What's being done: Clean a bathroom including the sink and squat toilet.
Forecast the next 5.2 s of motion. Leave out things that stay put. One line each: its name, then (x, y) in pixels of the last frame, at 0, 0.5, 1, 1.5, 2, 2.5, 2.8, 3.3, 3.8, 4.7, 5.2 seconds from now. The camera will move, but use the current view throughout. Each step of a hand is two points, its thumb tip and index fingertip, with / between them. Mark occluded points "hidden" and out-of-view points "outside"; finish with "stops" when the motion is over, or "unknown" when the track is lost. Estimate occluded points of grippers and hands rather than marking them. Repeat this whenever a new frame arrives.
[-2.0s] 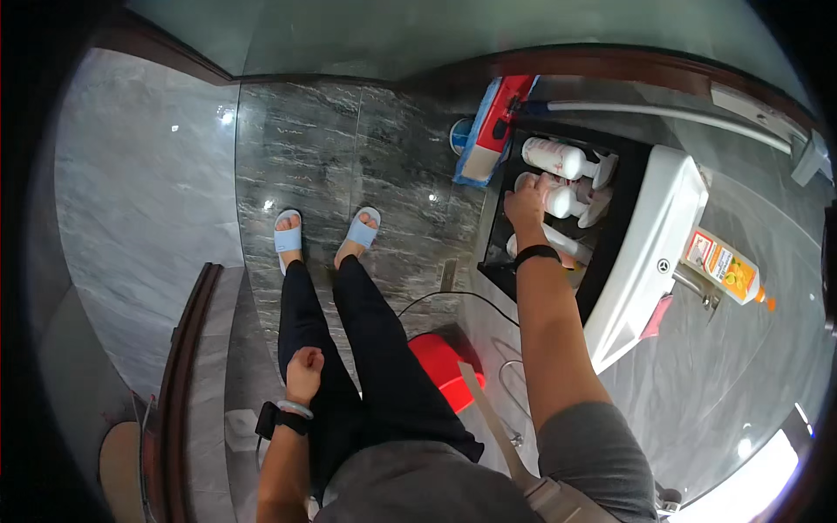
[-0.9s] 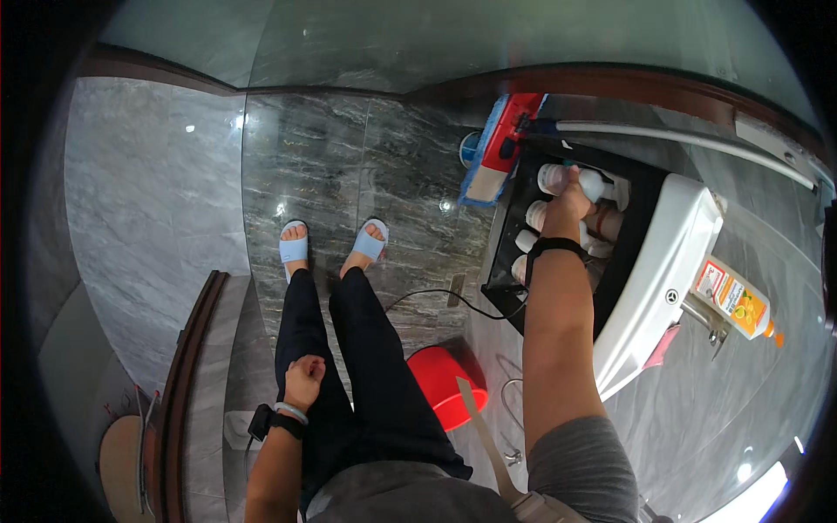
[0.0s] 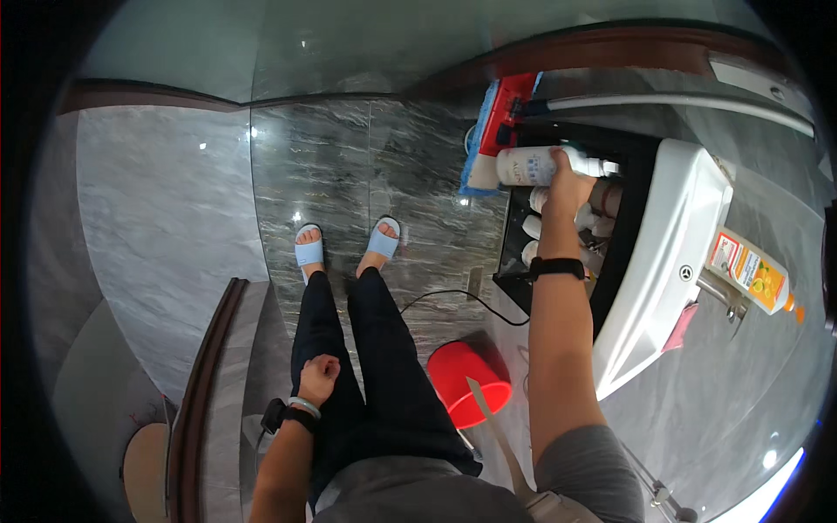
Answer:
white spray bottle with blue label: (543, 166) (508, 194) (485, 204) (503, 184) (560, 167) (562, 173) stops
white spray bottle with yellow trigger: (531, 254) (531, 254) (531, 254) (531, 254) (531, 254) (531, 254) (531, 254) (531, 254) (549, 263) (477, 280) (503, 271)
left hand: (337, 366)/(336, 363) (338, 369)/(335, 364) (340, 370)/(337, 365) (340, 370)/(337, 365) (333, 374)/(332, 368) (330, 371)/(328, 364) (328, 371)/(326, 364) (328, 372)/(326, 365) (327, 371)/(326, 365) (314, 367)/(312, 359) (325, 380)/(323, 363)
right hand: (556, 150)/(575, 150) (526, 157)/(528, 164) (495, 163)/(501, 164) (496, 173)/(518, 167) (559, 157)/(591, 173) (526, 235)/(561, 248) (566, 228)/(567, 242) (570, 227)/(565, 230) (563, 254)/(559, 275) (529, 291)/(499, 233) (508, 271)/(522, 272)

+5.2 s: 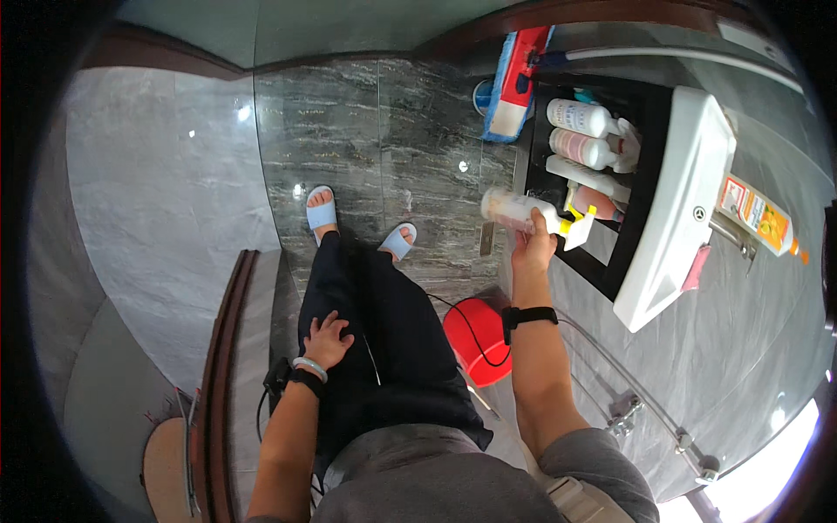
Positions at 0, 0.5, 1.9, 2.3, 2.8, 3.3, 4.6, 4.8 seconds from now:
white spray bottle with yellow trigger: (526, 213) (570, 197) hidden hidden hidden hidden hidden hidden
pink spray bottle with blue base: (594, 203) hidden (605, 303) (637, 400) (623, 483) (618, 485) hidden hidden
dark grey cloth: (671, 211) (671, 211) (671, 211) (671, 211) (671, 211) (671, 211) (658, 227) (656, 211)
right hand: (533, 211)/(544, 214) (585, 188)/(585, 203) (581, 286)/(584, 284) (625, 403)/(627, 390) (603, 475)/(614, 462) (601, 477)/(614, 458) (594, 219)/(592, 211) (593, 219)/(592, 212)

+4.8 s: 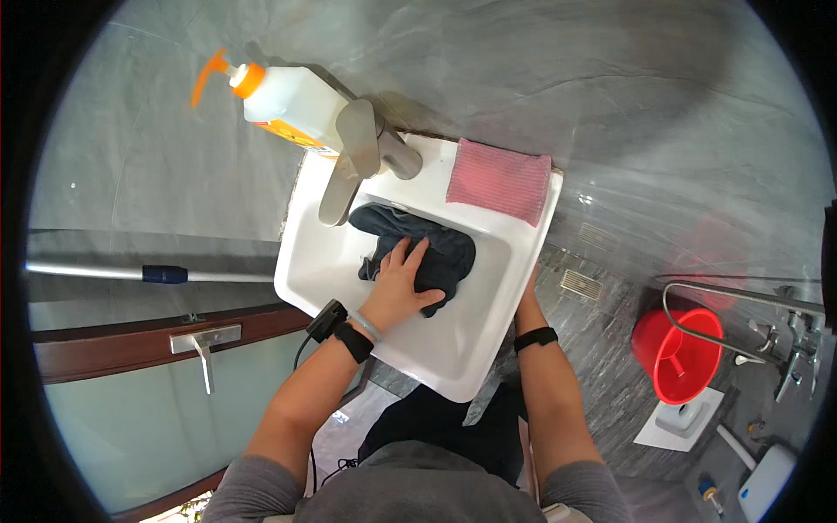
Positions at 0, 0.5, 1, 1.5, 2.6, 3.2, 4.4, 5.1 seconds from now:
dark grey cloth: (425, 255) (418, 259) (433, 275) (382, 288) hidden hidden hidden hidden
left hand: (436, 293)/(425, 241) (417, 281)/(411, 252) (402, 275)/(399, 271) (376, 287)/(386, 279) unknown
right hand: (512, 247)/(502, 247) (490, 247)/(492, 240) (473, 248)/(471, 243) (464, 249)/(467, 241) (654, 407)/(661, 405) (687, 416)/(692, 410) (739, 413)/(739, 411) unknown

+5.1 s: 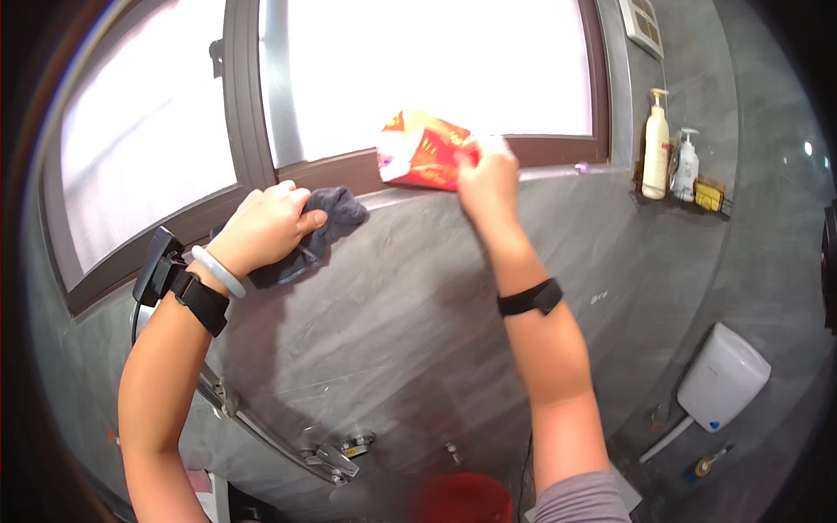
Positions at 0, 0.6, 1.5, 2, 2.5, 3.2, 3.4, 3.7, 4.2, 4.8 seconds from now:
dark grey cloth: (318, 230) (515, 186) (335, 170) (465, 164) (301, 250) (462, 302) (452, 289) (415, 263) (388, 297) (507, 215)
red tissue pack: (424, 152) (651, 135) (535, 101) (537, 106) (377, 175) (366, 184) (372, 190) (347, 171) (345, 180) (333, 179)
small purple razor: (582, 167) (582, 167) (582, 167) (582, 167) (582, 167) (582, 167) (582, 167) (581, 167) (578, 165) (628, 179)
left hand: (322, 225)/(302, 216) (511, 172)/(491, 174) (332, 162)/(310, 153) (480, 173)/(462, 162) (303, 218)/(280, 220) (452, 294)/(435, 264) (442, 262)/(431, 231) (402, 227)/(395, 176) (376, 246)/(389, 199) (511, 134)/(509, 117)
right hand: (461, 153)/(470, 146) (681, 149)/(681, 148) (569, 109)/(569, 107) (576, 111)/(574, 109) (409, 165)/(415, 156) (405, 184)/(410, 135) (483, 162)/(488, 132) (561, 171)/(559, 160) (593, 163)/(588, 153) (654, 177)/(653, 162)

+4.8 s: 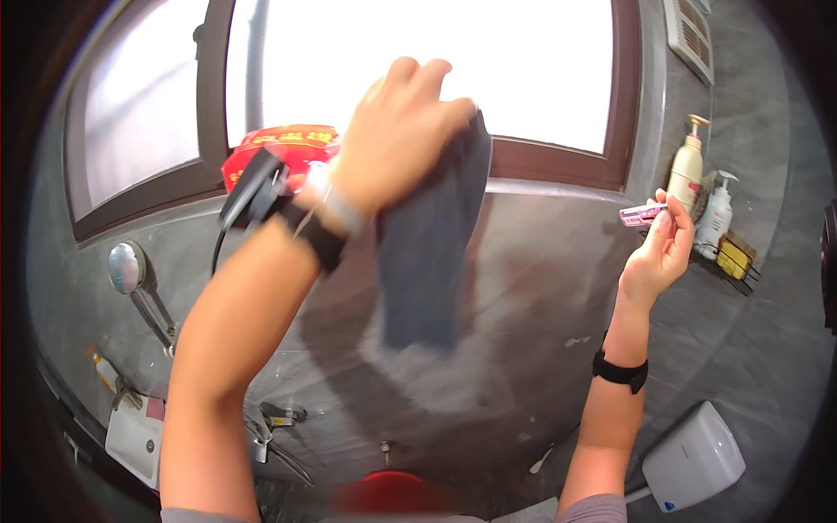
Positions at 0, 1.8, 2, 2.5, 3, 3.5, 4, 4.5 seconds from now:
dark grey cloth: (432, 229) (608, 232) (579, 230) (500, 354) (579, 320) (690, 274) (733, 309) (629, 463)
small purple razor: (642, 214) (689, 416) (682, 373) (634, 282) (559, 184) (559, 184) (559, 184) hidden
left hand: (453, 133)/(453, 111) (624, 210)/(611, 196) (583, 204)/(571, 190) (463, 326)/(477, 309) (582, 310)/(586, 281) (556, 278)/(570, 248) (542, 291)/(557, 267) (533, 313)/(548, 293)
right hand: (665, 217)/(668, 197) (703, 419)/(707, 408) (695, 377)/(700, 364) (550, 182)/(539, 170) (552, 339)/(593, 280) (694, 282)/(710, 257) (732, 307)/(752, 291) (633, 460)/(643, 455)

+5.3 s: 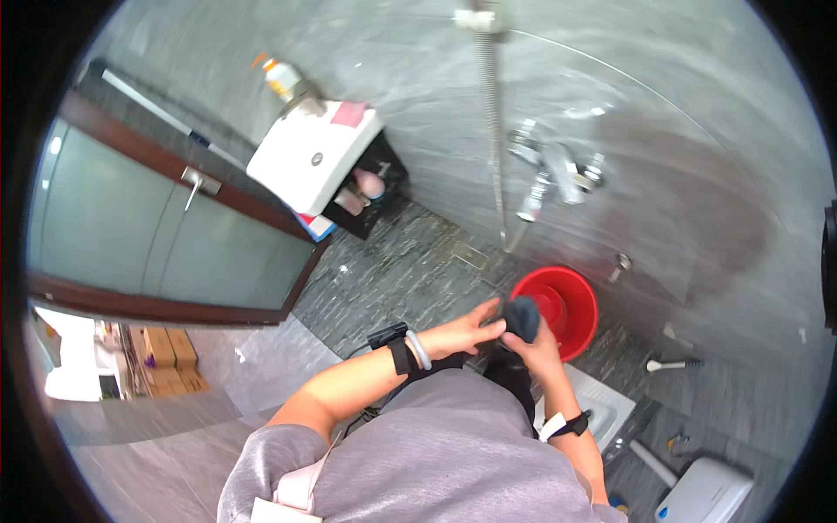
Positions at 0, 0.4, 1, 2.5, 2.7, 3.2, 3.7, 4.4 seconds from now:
dark grey cloth: (518, 320) (289, 178) (372, 209) hidden hidden hidden hidden hidden
white long-handled toilet brush: (672, 365) (672, 365) (672, 365) (651, 390) (616, 402) (614, 345) (563, 222) (575, 226)
red water ladle: (549, 311) (549, 311) (549, 311) hidden (522, 296) (552, 318) (545, 322) (535, 306)
left hand: (503, 325)/(495, 304) (288, 158)/(290, 158) (524, 356)/(532, 343) (536, 331)/(536, 337) (527, 326)/(526, 330) (527, 323)/(524, 331) (521, 353)/(518, 354) (508, 317)/(501, 329)
right hand: (506, 336)/(521, 305) (403, 326)/(423, 290) (559, 432)/(566, 430) (657, 410)/(659, 409) (614, 433)/(619, 433) (620, 400)/(627, 399) (608, 276)/(617, 271) (621, 273)/(629, 267)

